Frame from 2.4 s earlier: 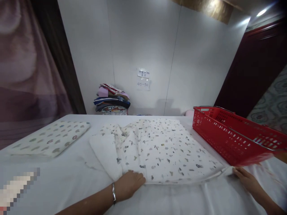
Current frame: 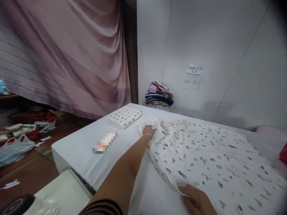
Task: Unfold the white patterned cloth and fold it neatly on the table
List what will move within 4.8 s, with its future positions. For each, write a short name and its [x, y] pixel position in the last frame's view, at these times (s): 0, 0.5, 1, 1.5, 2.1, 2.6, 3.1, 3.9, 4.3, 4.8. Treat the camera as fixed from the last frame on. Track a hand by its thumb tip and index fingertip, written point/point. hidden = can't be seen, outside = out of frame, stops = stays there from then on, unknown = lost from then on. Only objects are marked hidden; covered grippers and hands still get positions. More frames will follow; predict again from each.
white cloth with small scattered prints: [204, 158] [204, 158] [186, 155] [178, 153] [165, 148] [167, 148] [168, 147] [176, 153] [162, 142] [153, 136]
left hand: [154, 129]/[152, 128] [140, 126]/[141, 125] [120, 139]/[120, 138] [128, 143]/[126, 136] [121, 139]/[122, 141] [122, 141]/[123, 142] [122, 140]/[121, 142] [110, 139]/[110, 141] [116, 138]/[113, 136] [114, 139]/[112, 138]

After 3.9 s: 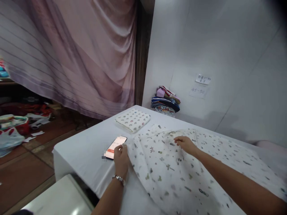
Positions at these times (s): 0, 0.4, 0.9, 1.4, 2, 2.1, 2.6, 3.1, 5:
white cloth with small scattered prints: [202, 167] [180, 152] [173, 145] [183, 156] [175, 157] [174, 155] [161, 135] [159, 142] [215, 174]
left hand: [127, 145]/[124, 146] [133, 145]/[128, 142] [133, 146]/[128, 143] [133, 148]/[130, 143] [132, 148]/[129, 143] [131, 148]/[128, 143] [119, 144]/[113, 144] [118, 144]/[112, 144] [118, 154]/[116, 147]
right hand: [177, 142]/[173, 142] [162, 127]/[162, 126] [156, 129]/[154, 129] [156, 135]/[158, 139] [149, 129]/[152, 131] [150, 123]/[154, 124] [158, 98]/[158, 97] [149, 116]/[149, 114] [194, 208]/[189, 208]

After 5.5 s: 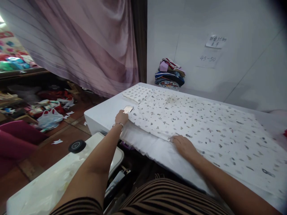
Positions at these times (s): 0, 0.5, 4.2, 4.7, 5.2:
white cloth with small scattered prints: [197, 124] [202, 124] [171, 117] [163, 113] [159, 106]
right hand: [177, 141]/[172, 140] [174, 143]/[171, 143] [164, 92]/[165, 92] [158, 74]/[158, 74] [150, 94]/[151, 92]

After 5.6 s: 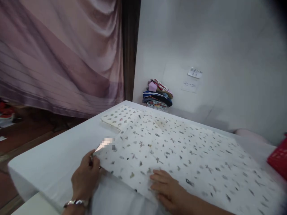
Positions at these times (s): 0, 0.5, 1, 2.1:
white cloth with small scattered prints: [184, 152] [207, 174] [205, 172] [214, 176]
left hand: [95, 158]/[92, 152] [96, 162]/[94, 155] [98, 163]/[95, 157] outside
right hand: [158, 199]/[149, 191] outside [174, 211]/[170, 212] [180, 204]/[173, 203]

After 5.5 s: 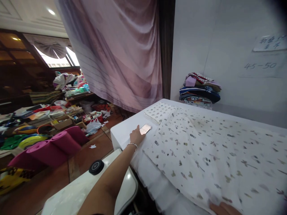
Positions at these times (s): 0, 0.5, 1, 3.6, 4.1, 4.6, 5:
white cloth with small scattered prints: hidden hidden [232, 166] [239, 178] [259, 190] [260, 186] [249, 180]
smartphone with lit screen: [144, 130] [131, 125] stops
left hand: [144, 134]/[139, 125] [130, 129]/[126, 121] [175, 189]/[178, 172] outside outside [156, 171]/[159, 157] [148, 154]/[144, 154]

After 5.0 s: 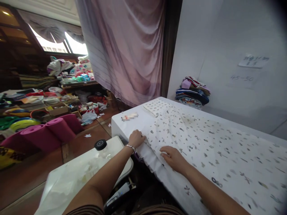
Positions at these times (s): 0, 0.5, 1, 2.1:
white cloth with small scattered prints: [211, 149] [207, 147] [203, 140] [197, 135]
left hand: [145, 136]/[141, 136] [148, 134]/[144, 133] [148, 133]/[146, 131] [145, 128]/[145, 131]
right hand: [163, 154]/[158, 152] [150, 140]/[148, 134] [147, 135]/[146, 134] [148, 130]/[146, 132]

